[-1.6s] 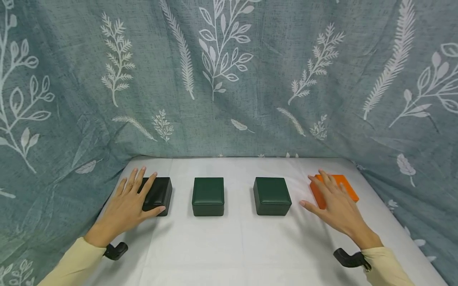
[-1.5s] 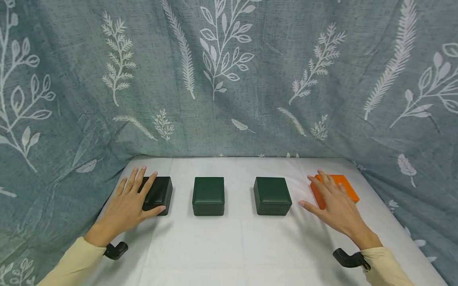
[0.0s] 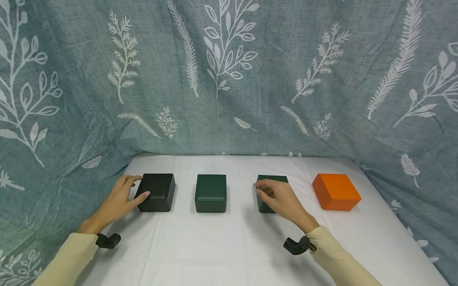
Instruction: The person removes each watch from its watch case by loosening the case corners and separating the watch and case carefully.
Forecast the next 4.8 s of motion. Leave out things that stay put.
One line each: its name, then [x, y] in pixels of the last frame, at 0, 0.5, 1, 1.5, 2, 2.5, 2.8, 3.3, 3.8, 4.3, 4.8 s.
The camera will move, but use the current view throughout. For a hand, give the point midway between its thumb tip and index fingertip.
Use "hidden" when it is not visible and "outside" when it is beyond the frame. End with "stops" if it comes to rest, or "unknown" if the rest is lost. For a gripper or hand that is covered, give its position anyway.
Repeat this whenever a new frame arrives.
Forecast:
right hand: [259, 188] [239, 187] [215, 188] [194, 191] [182, 192] [173, 191] [173, 191] [172, 193] [169, 192] [168, 190] [168, 188]

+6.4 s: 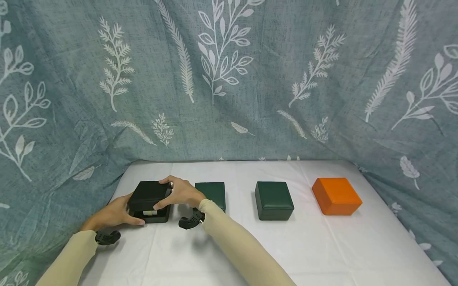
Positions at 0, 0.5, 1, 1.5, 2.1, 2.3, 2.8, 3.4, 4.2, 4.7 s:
black hinged watch case: [150, 202] [150, 201] [151, 198] [151, 197] [153, 194] stops
right hand: [164, 193] [164, 188] [165, 183] [166, 178] [171, 169] [172, 168] [172, 167] [176, 174] [169, 193] [170, 197]

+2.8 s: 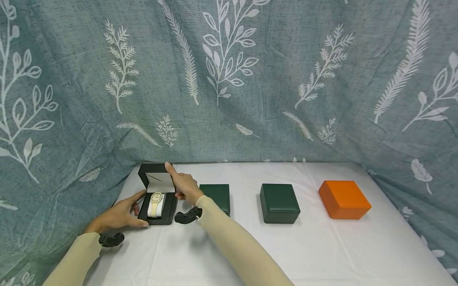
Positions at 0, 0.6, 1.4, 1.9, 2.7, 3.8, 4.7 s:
right hand: [177, 169] [180, 176] [174, 194] [174, 199] [175, 201] stops

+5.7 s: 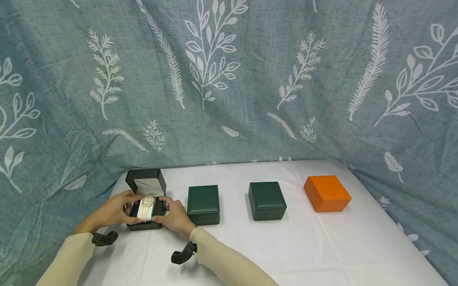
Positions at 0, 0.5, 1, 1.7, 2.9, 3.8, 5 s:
right hand: [164, 205] [164, 204] [165, 204] [165, 205] [156, 206] [151, 207] [151, 206]

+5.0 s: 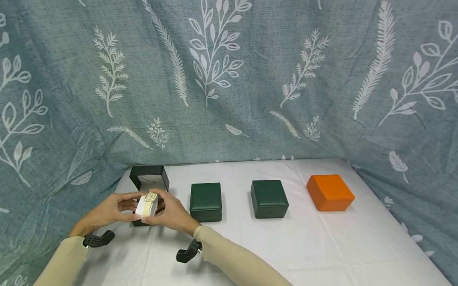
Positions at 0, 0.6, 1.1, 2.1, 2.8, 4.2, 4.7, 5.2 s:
cream and gold wristwatch: [150, 203] [151, 203] [155, 203] [157, 213] [158, 222] [148, 246] [149, 249] [149, 251]
right hand: [155, 202] [157, 202] [160, 202] [162, 211] [163, 221] [152, 242] stops

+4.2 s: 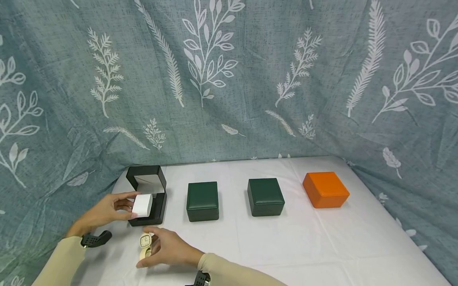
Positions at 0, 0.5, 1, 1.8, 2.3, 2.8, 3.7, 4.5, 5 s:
right hand: [149, 242] [150, 241] [147, 241] [148, 246] [150, 247] [152, 248] [159, 222] [163, 205] [164, 202]

